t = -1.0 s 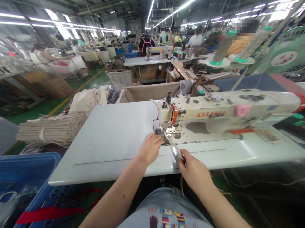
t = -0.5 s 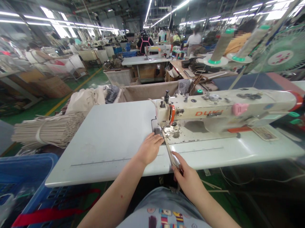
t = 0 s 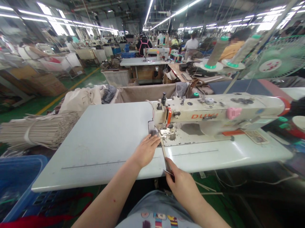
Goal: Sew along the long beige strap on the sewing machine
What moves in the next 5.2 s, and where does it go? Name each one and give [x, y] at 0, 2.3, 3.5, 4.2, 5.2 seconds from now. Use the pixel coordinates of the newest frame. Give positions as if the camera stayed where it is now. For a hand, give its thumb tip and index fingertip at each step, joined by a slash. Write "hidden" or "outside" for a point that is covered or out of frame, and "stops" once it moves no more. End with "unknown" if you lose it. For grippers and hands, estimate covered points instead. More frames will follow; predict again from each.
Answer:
long beige strap: [164, 154] [163, 141] [151, 138] [151, 140] [165, 156]
pink-handled thread snips: [169, 169] hidden [144, 153] [146, 155] [186, 137]
left hand: [154, 146]/[161, 141] [135, 122]/[138, 123] [140, 161]/[140, 154] [143, 163]/[141, 150] [157, 178]/[159, 155]
right hand: [169, 172]/[166, 158] [168, 152]/[162, 145] [146, 155]/[150, 161] [148, 155]/[152, 162] [185, 142]/[183, 139]

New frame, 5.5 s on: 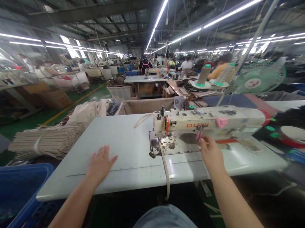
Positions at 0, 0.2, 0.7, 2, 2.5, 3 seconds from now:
long beige strap: [165, 166] [165, 166] [165, 166] [169, 172] [169, 176] [169, 176]
left hand: [115, 158]/[107, 148] [106, 156]/[96, 150] [159, 195]/[162, 193] [163, 204]/[169, 200] [159, 162]/[162, 153] [163, 159]/[164, 156]
right hand: [200, 139]/[201, 137] [208, 132]/[209, 127] [193, 112]/[194, 109] [168, 188]/[168, 185] [172, 203]/[172, 219] [175, 219]/outside

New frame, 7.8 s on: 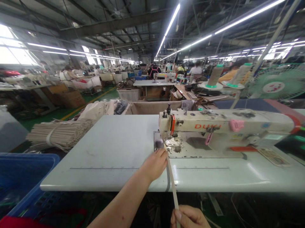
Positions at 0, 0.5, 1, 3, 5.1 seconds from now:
left hand: [166, 160]/[169, 156] [166, 159]/[170, 150] [167, 159]/[170, 157] stops

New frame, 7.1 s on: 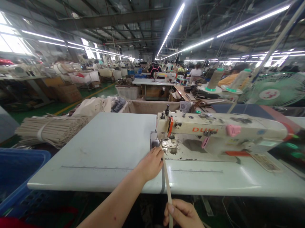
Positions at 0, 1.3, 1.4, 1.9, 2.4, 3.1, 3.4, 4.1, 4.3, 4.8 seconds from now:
right hand: [167, 204]/[165, 217] [170, 197]/[166, 203] [171, 199]/[166, 207] [168, 202]/[165, 215] [167, 207]/[165, 219] [167, 198]/[164, 205] [167, 202]/[165, 211] [167, 204]/[165, 214] [167, 203]/[165, 214] [166, 206]/[166, 213]

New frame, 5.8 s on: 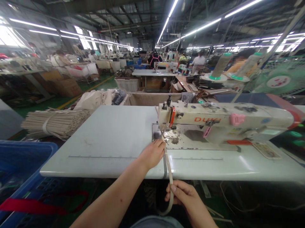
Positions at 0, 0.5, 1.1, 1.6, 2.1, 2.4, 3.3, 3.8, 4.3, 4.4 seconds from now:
right hand: [170, 183]/[167, 191] [169, 185]/[167, 195] [169, 187]/[165, 192] [167, 185]/[167, 188] [168, 183]/[166, 189] [169, 185]/[167, 192] [169, 186]/[167, 196] [168, 187]/[169, 195] [168, 176]/[164, 178] [168, 178]/[165, 182]

